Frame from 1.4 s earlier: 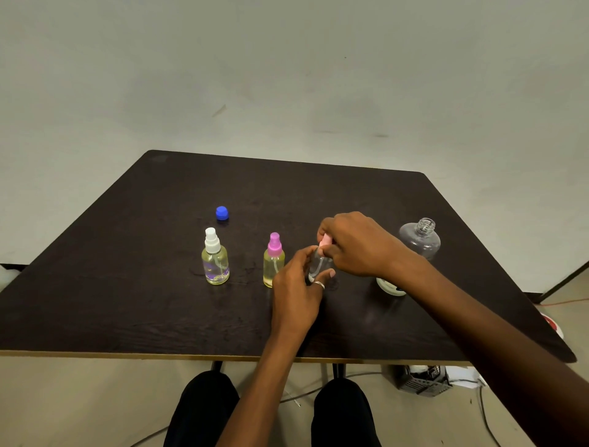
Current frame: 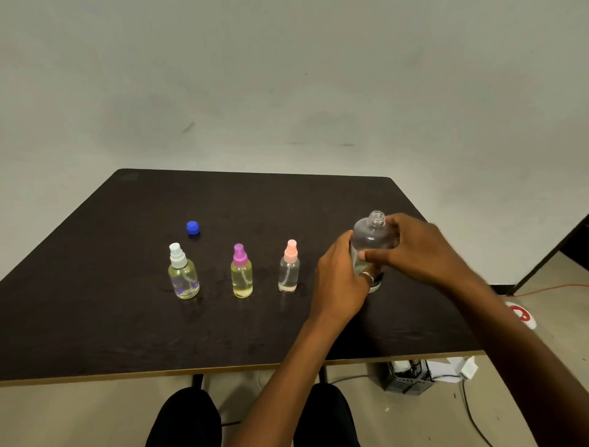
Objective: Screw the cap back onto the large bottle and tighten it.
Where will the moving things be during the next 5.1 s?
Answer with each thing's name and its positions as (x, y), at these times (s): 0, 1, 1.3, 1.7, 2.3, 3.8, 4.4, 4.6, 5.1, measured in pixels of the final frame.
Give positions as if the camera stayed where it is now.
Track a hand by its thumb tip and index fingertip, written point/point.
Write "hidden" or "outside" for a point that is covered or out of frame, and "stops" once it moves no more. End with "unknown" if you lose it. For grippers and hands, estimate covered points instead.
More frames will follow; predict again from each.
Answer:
large clear plastic bottle: (371, 249) (114, 252) (124, 260) stops
blue bottle cap: (192, 228) (192, 228) (192, 228) (192, 228) (188, 229) (104, 219) (105, 213) (107, 219) (101, 228)
left hand: (378, 267)/(364, 235) (136, 261)/(96, 233) (140, 272)/(103, 244) stops
right hand: (361, 254)/(378, 227) (105, 256)/(135, 237) (109, 269)/(142, 244) (166, 202)/(164, 192) (193, 230)/(186, 230) (99, 228)/(107, 215) (86, 228)/(101, 213) (109, 223)/(93, 218) (77, 223)/(114, 210)

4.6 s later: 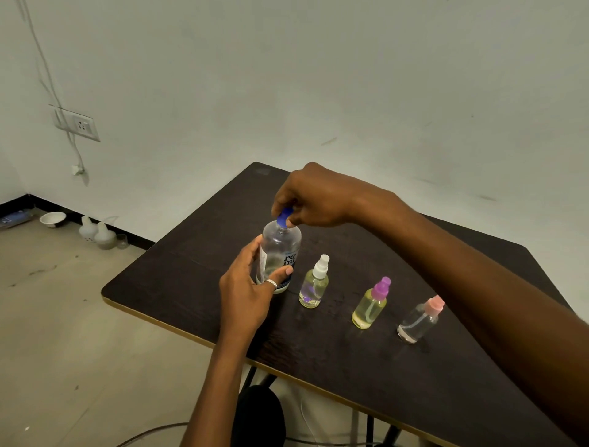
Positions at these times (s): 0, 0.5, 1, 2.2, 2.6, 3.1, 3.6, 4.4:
right hand: (287, 221)/(273, 212) (265, 214)/(302, 213) (292, 223)/(273, 208) (295, 219)/(275, 208) (286, 218)/(276, 209) (277, 216)/(296, 217) (276, 212)/(304, 210) (279, 204)/(318, 217)

